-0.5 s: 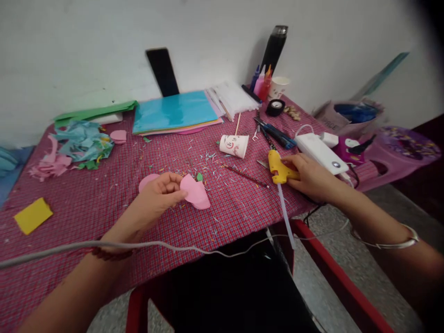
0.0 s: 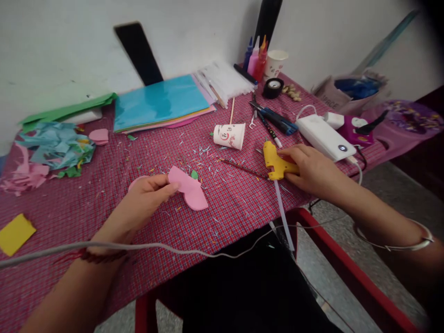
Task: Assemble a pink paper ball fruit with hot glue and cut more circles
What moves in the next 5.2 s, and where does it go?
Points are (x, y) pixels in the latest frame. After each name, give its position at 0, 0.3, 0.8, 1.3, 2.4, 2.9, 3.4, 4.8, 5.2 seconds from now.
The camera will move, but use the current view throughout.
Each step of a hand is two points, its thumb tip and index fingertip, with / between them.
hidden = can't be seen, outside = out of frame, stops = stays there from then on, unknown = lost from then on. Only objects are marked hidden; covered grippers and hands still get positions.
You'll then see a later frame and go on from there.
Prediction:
pink paper circle: (182, 180) (179, 185) (200, 205) (198, 212) (193, 193) stops
left hand: (180, 187)/(183, 190) (181, 192)/(184, 194) (182, 217)/(200, 208) (190, 210)/(183, 218) (187, 188)/(178, 200) (187, 191)/(180, 202) stops
right hand: (285, 170)/(277, 156) (286, 171)/(279, 156) (201, 202)/(208, 212) (202, 211)/(210, 217) (218, 199)/(203, 193) (217, 198)/(203, 194) (216, 199)/(203, 196) (218, 204)/(204, 203) (218, 203)/(205, 204)

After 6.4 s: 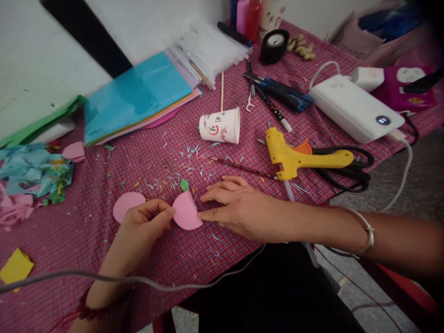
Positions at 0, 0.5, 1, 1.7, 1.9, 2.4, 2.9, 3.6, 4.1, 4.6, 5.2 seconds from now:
left hand: (174, 208)/(171, 221) (178, 209)/(172, 222) (177, 210)/(174, 220) (194, 227)/(193, 215) (195, 226)/(191, 218) (192, 223)/(189, 225) (193, 221)/(192, 225) (194, 226)/(193, 224) (191, 226)/(196, 225) (180, 216)/(182, 221) (94, 233)/(99, 217)
right hand: (217, 219)/(200, 220) (217, 219)/(201, 221) (211, 209)/(196, 212) (218, 213)/(203, 220) (219, 212)/(200, 219) (218, 211)/(197, 218) (219, 214)/(199, 221) (220, 220)/(195, 221) (219, 228)/(208, 227) (216, 230)/(203, 231) (219, 224)/(197, 228)

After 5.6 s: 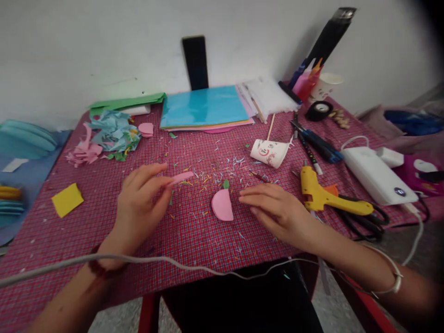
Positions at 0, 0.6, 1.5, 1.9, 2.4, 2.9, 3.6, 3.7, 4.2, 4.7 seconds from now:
yellow hot glue gun: (319, 194) (319, 194) (313, 189) (441, 184) (271, 196) (267, 194) (275, 210) (276, 213) (280, 223) (264, 207)
pink paper circle: (179, 179) (249, 223) (223, 198) hidden hidden hidden hidden hidden hidden hidden
left hand: (170, 189)/(176, 186) (246, 222)/(243, 206) (225, 195)/(220, 200) (218, 235)/(221, 245) (219, 230)/(223, 240) (219, 235)/(223, 242) (219, 238)/(222, 243) (218, 240)/(223, 244) (221, 236)/(223, 242) (223, 237)/(224, 242)
right hand: (254, 209)/(237, 205) (266, 223)/(261, 236) (325, 204)/(315, 177) (387, 198)/(409, 159) (267, 204)/(257, 186) (265, 202)/(259, 205) (271, 218)/(260, 206) (273, 223)/(261, 207) (279, 231)/(263, 218) (262, 217)/(250, 204)

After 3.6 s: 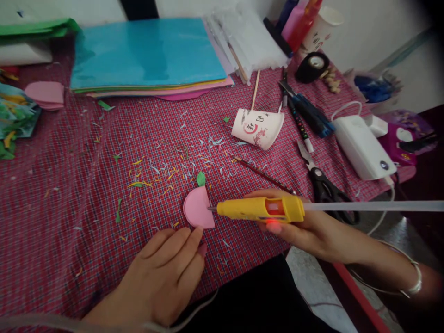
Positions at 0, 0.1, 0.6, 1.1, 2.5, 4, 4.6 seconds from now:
yellow hot glue gun: (265, 209) (267, 214) (273, 227) (251, 209) (244, 202) (250, 205) (250, 211)
left hand: (195, 258)/(201, 259) (195, 258)/(201, 260) (197, 256)/(201, 259) (200, 261)/(203, 259) (202, 274)/(205, 259) (199, 278)/(204, 261) (197, 282)/(204, 260)
right hand: (263, 226)/(246, 206) (266, 232)/(247, 207) (274, 244)/(251, 223) (252, 229)/(234, 208) (243, 221)/(231, 214) (250, 224)/(236, 215) (254, 230)/(239, 218)

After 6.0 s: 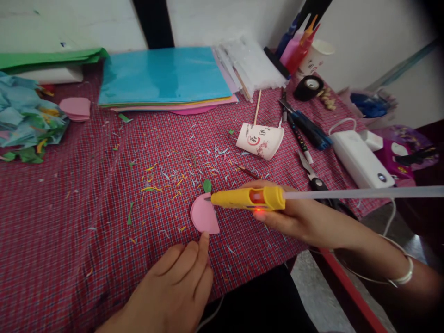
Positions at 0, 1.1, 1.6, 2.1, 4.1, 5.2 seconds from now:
yellow hot glue gun: (251, 198) (252, 204) (273, 209) (262, 218) (330, 132) (328, 140)
pink paper circle: hidden hidden hidden hidden (166, 206) (205, 216)
left hand: (205, 276)/(208, 263) (184, 242)/(183, 254) (186, 242)/(184, 252) (186, 244)/(184, 254) (168, 209)/(166, 210) (201, 210)/(197, 207)
right hand: (253, 215)/(239, 205) (247, 209)/(263, 235) (268, 226)/(274, 242) (260, 235)/(255, 225) (333, 141)/(333, 120) (235, 219)/(217, 214)

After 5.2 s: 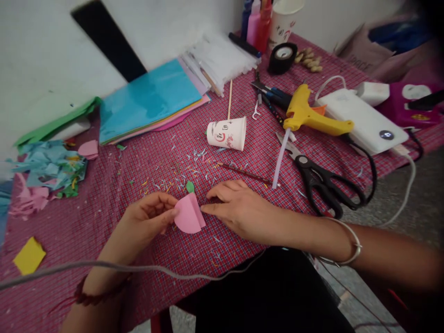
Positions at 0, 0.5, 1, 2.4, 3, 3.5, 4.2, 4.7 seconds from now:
pink paper circle: (187, 215) (186, 215) (191, 212) (190, 210) (189, 210) (190, 205) (193, 214) (191, 210)
left hand: (182, 210)/(180, 208) (182, 204)/(175, 199) (186, 203)/(181, 203) (188, 204)/(182, 206) (179, 207)/(180, 206) (196, 240)/(201, 225) (192, 229)/(194, 219) (192, 212)/(183, 203)
right hand: (217, 213)/(201, 210) (216, 213)/(204, 210) (214, 215)/(202, 210) (217, 222)/(197, 224) (216, 227)/(193, 226) (213, 221)/(191, 212) (208, 215)/(191, 211) (212, 194)/(210, 202)

